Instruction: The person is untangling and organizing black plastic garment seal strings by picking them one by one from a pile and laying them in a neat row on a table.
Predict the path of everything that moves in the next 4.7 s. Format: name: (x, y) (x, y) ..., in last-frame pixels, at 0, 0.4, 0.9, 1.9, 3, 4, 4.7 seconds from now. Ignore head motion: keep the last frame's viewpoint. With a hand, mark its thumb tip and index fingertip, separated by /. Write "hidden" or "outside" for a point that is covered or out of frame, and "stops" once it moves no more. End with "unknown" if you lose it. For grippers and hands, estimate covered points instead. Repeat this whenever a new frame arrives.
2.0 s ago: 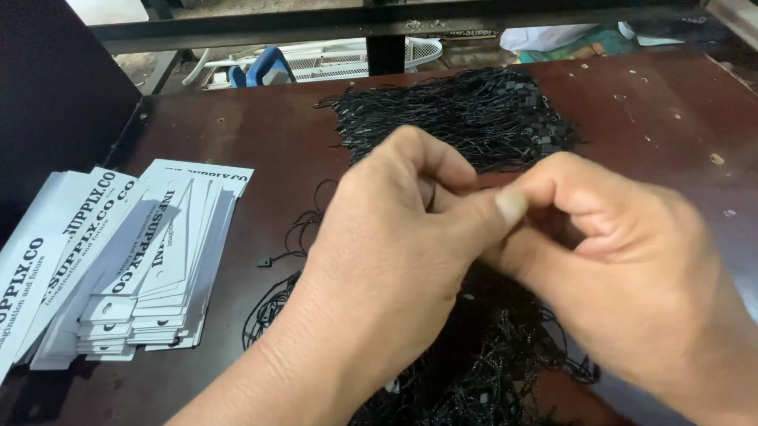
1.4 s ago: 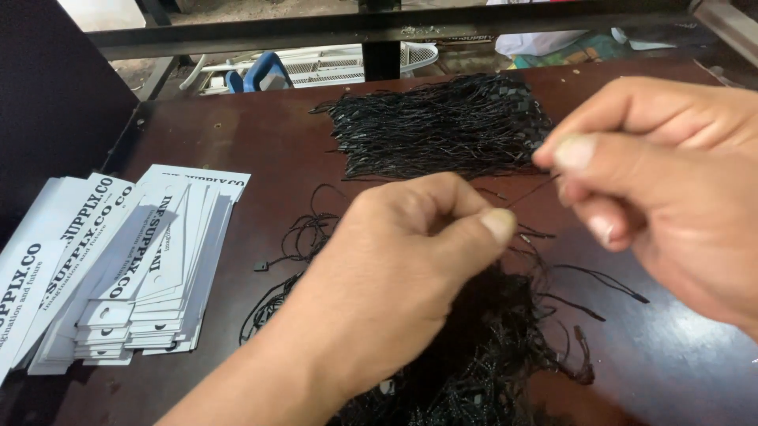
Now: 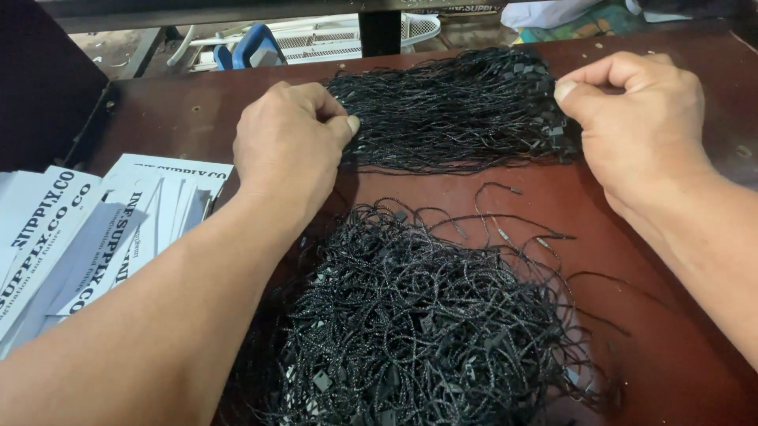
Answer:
black seal string: hidden hidden hidden (581, 236) (550, 255) (578, 188) (571, 167)
left hand: (350, 121)/(344, 132) (352, 122)/(359, 119) (458, 273)/(445, 269) (441, 281)/(441, 270) (489, 213)/(476, 251) (482, 258)/(480, 309) (393, 295)/(412, 301)
right hand: (567, 93)/(561, 88) (612, 87)/(600, 61) (537, 290)/(521, 281) (666, 196)/(656, 170) (636, 230)/(617, 209) (727, 110)/(724, 94) outside

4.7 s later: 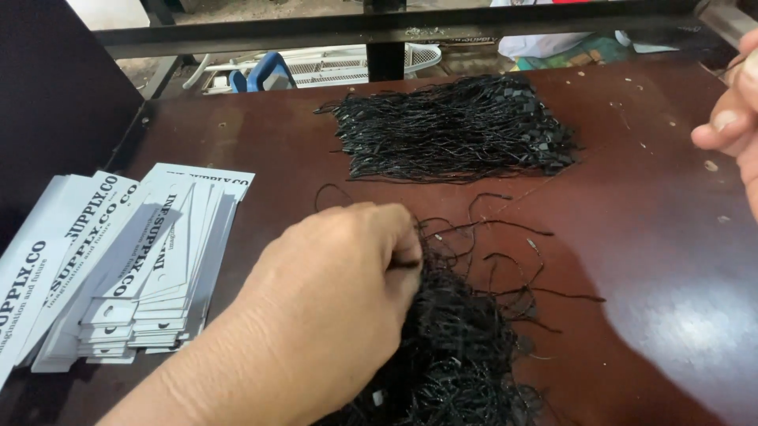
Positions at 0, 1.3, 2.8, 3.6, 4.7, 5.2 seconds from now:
black seal string: (557, 178) (455, 122) hidden hidden hidden hidden
black seal string: hidden hidden hidden (512, 241) (573, 177) (559, 211)
left hand: (398, 276)/(414, 283) (349, 127)/(355, 139) (430, 261)/(428, 261) (556, 185)/(536, 140) (453, 248)/(433, 270) (575, 248)/(575, 249)
right hand: (738, 78)/(736, 49) (561, 109)/(563, 104) (505, 272)/(497, 268) (483, 261)/(480, 245) (686, 111)/(697, 96) (568, 161)/(583, 144)

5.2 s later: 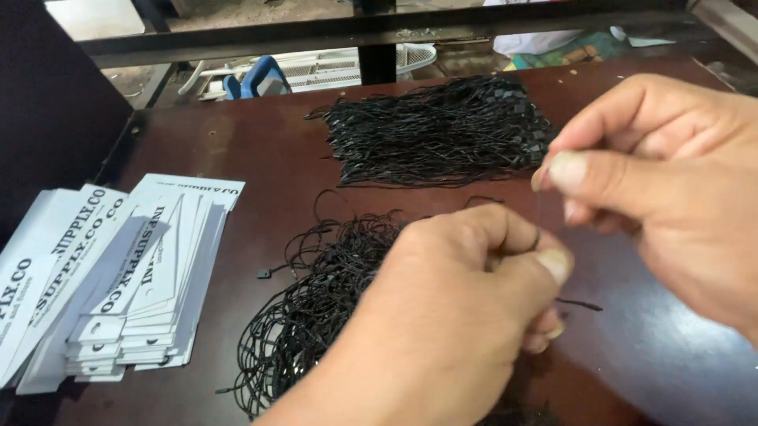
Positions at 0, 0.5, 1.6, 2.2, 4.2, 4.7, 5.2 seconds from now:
black seal string: (545, 219) (455, 165) (443, 126) hidden hidden hidden hidden
black seal string: hidden hidden hidden hidden (590, 224) (575, 203) (557, 215)
left hand: (559, 259)/(560, 259) (338, 164)/(353, 183) (333, 139)/(333, 132) (429, 262)/(426, 269) (563, 284)/(538, 168) (430, 284)/(430, 298) (313, 281)/(357, 273)
right hand: (554, 167)/(569, 150) (571, 137)/(584, 133) (559, 100)/(554, 89) (505, 299)/(499, 274) (678, 117)/(674, 115) (718, 114)/(733, 101) (692, 162)/(692, 159)

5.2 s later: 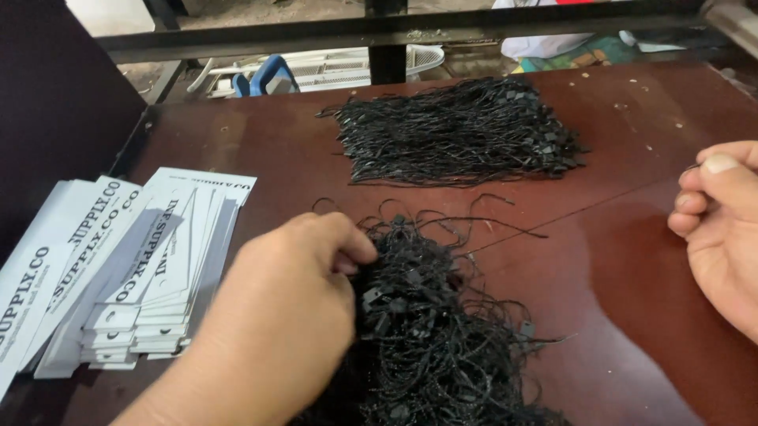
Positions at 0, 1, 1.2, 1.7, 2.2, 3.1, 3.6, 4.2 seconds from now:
black seal string: (568, 215) (538, 230) (566, 229) (585, 160) (482, 113) (464, 126) hidden hidden
left hand: (328, 271)/(370, 265) (389, 275)/(389, 311) (568, 251)/(494, 133) (490, 189)/(495, 242) (362, 121)/(363, 142) (360, 128)/(362, 129) (447, 211)/(453, 222) (433, 223)/(438, 239)
right hand: (709, 164)/(708, 161) (688, 171)/(692, 158) (602, 196)/(605, 184) (686, 124)/(679, 111) (603, 88)/(605, 91) (578, 103)/(560, 94) (520, 278)/(506, 275) (529, 297)/(519, 292)

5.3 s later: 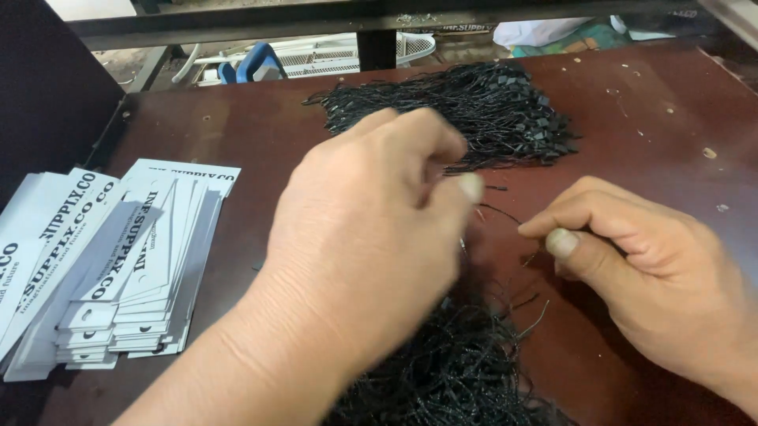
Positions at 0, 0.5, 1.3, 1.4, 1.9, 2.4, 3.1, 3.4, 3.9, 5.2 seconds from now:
black seal string: (521, 263) (556, 175) (463, 91) (456, 93) (451, 110) hidden hidden hidden hidden hidden
black seal string: hidden hidden hidden hidden hidden hidden (514, 292) (518, 284) (538, 268) (609, 216)
left hand: (465, 174)/(457, 168) (512, 204)/(516, 247) (348, 102)/(347, 118) (346, 101)/(346, 114) (342, 120)/(349, 124) (435, 229)/(441, 242) (428, 231)/(437, 243) (430, 232)/(436, 244) (430, 232)/(438, 244) (502, 321)/(469, 346)
right hand: (552, 235)/(525, 239) (597, 149)/(587, 141) (578, 70)/(577, 71) (565, 74)/(563, 76) (565, 86)/(549, 77) (502, 318)/(491, 315) (556, 280)/(561, 287) (567, 252)/(542, 258) (592, 244)/(544, 231) (724, 112)/(708, 98)

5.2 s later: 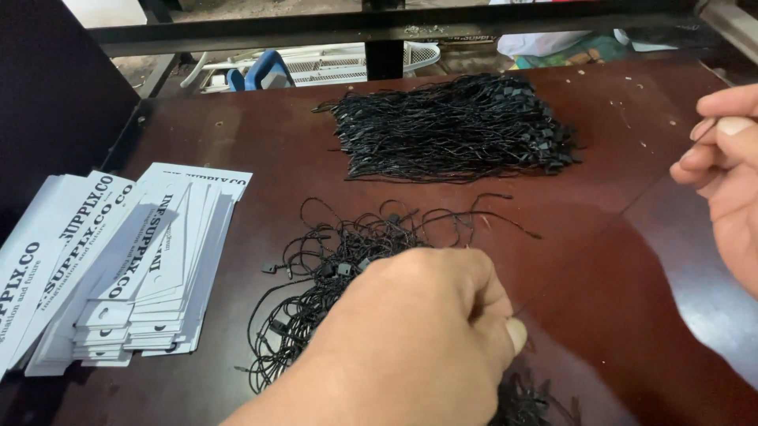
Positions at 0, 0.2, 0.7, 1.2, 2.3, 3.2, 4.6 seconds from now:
black seal string: (610, 225) (559, 185) (472, 110) (461, 127) hidden hidden hidden
black seal string: hidden hidden hidden hidden (469, 294) (503, 265) (528, 251)
left hand: (506, 327)/(475, 351) (440, 225)/(439, 258) (351, 123)/(353, 140) (357, 136)/(365, 143) (439, 239)/(439, 252) (458, 245)/(447, 247) (366, 246)/(353, 237)
right hand: (721, 124)/(705, 111) (688, 137)/(676, 117) (600, 87)/(587, 83) (562, 113)/(560, 103) (498, 300)/(470, 290) (547, 246)/(555, 226) (630, 190)/(631, 188)

